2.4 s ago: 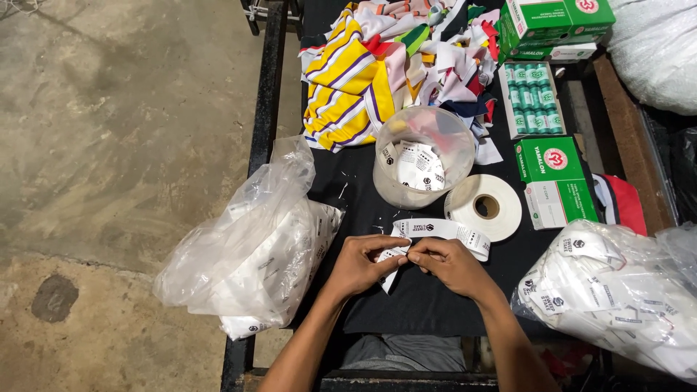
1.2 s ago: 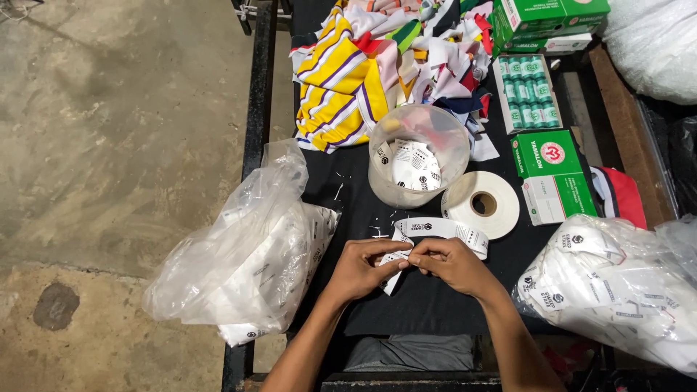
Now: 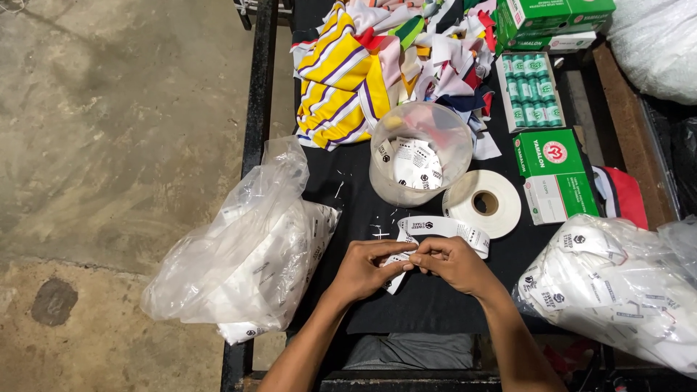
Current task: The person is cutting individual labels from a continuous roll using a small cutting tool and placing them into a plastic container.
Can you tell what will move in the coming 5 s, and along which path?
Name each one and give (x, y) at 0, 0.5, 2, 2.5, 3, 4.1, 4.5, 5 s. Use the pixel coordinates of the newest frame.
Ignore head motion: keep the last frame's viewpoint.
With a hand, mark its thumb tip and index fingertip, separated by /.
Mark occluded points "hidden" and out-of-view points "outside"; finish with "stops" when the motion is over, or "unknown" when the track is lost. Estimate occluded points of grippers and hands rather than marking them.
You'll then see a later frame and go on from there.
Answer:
left hand: (411, 266)/(416, 247) (411, 268)/(416, 246) (412, 270)/(419, 247) (393, 246)/(406, 241) (402, 256)/(407, 246) (398, 259)/(402, 249) (395, 262)/(398, 249) (398, 264)/(403, 250)

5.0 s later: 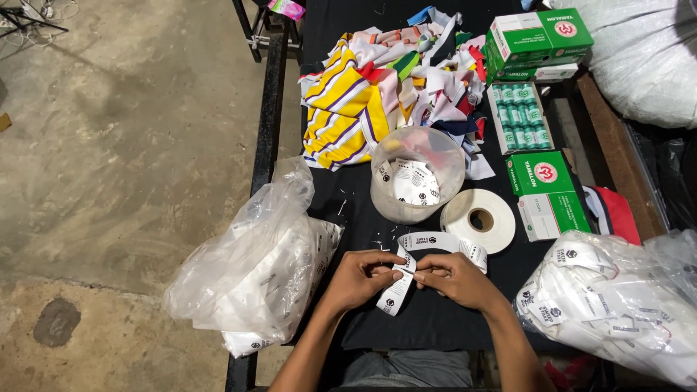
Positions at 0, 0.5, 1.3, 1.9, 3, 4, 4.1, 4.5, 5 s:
white printed label strip on roll: (425, 240) (424, 240) (423, 238) (422, 236) (421, 233) (422, 235) (424, 238) (438, 229) (438, 229)
small green and red thread snips: (425, 271) (424, 271) (426, 272) (426, 273) (426, 272) (436, 268) (440, 263) (438, 264) (425, 271)
single white printed label: hidden hidden hidden hidden hidden hidden hidden (377, 251) (390, 260)
left hand: (398, 278)/(403, 264) (400, 278)/(405, 266) (402, 277)/(406, 265) (403, 279)/(408, 266) (405, 280)/(410, 266) (383, 260)/(388, 248) (383, 255)/(387, 243) (374, 245)/(371, 228) (389, 249)/(384, 239)
right hand: (417, 277)/(409, 278) (416, 275)/(409, 278) (412, 272)/(411, 281) (410, 273)/(412, 283) (408, 274)/(410, 284) (418, 273)/(413, 266) (423, 265)/(418, 257) (418, 264)/(412, 248) (408, 270)/(405, 263)

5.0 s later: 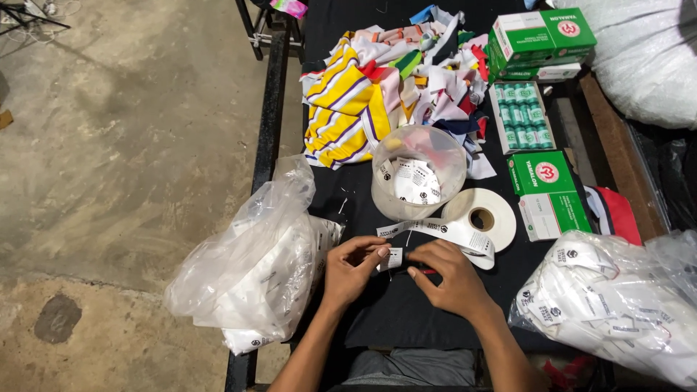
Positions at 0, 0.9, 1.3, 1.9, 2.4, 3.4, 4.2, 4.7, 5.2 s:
small green and red thread snips: (425, 269) hidden hidden hidden (445, 259) stops
left hand: (388, 247)/(384, 237) (396, 257)/(398, 250) (407, 172)/(414, 147) (418, 174)/(421, 167) (403, 161)/(411, 163) (421, 166)/(422, 155) (419, 169)/(431, 158) (405, 171)/(413, 165) (416, 175)/(420, 166)
right hand: (408, 269)/(405, 261) (423, 251)/(415, 252) (412, 254)/(407, 256) (407, 259)/(403, 261) (404, 262)/(395, 264) (402, 266)/(392, 265) (402, 270)/(396, 270) stops

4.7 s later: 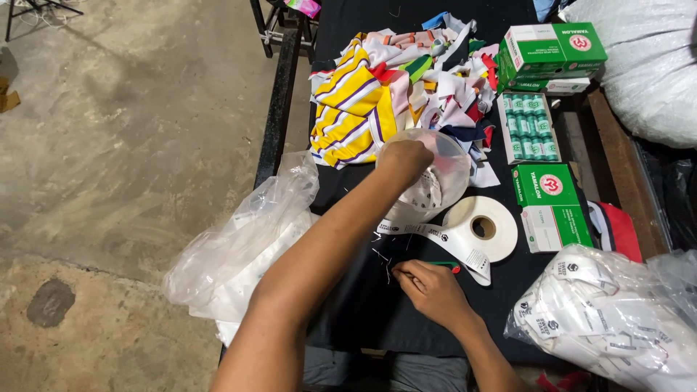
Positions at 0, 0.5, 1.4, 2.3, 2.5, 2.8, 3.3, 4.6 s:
white printed label strip on roll: (439, 234) (439, 234) (439, 234) (439, 234) (439, 234) (432, 234) (423, 263) (401, 241)
small green and red thread snips: (444, 266) (444, 266) (444, 266) (444, 266) (444, 266) (444, 266) hidden (412, 286)
left hand: (409, 175)/(417, 170) (420, 180)/(425, 172) (427, 194)/(431, 180) (438, 168)/(440, 166) (440, 169)/(446, 162) (394, 238)/(400, 234) (396, 271)/(402, 251) (374, 262)/(375, 251)
right hand: (397, 274)/(394, 275) (398, 275)/(394, 276) (396, 275)/(395, 274) (397, 267)/(396, 276) (404, 263)/(418, 282) (432, 250)/(448, 224) (415, 269)/(412, 264) (405, 293)/(397, 271)

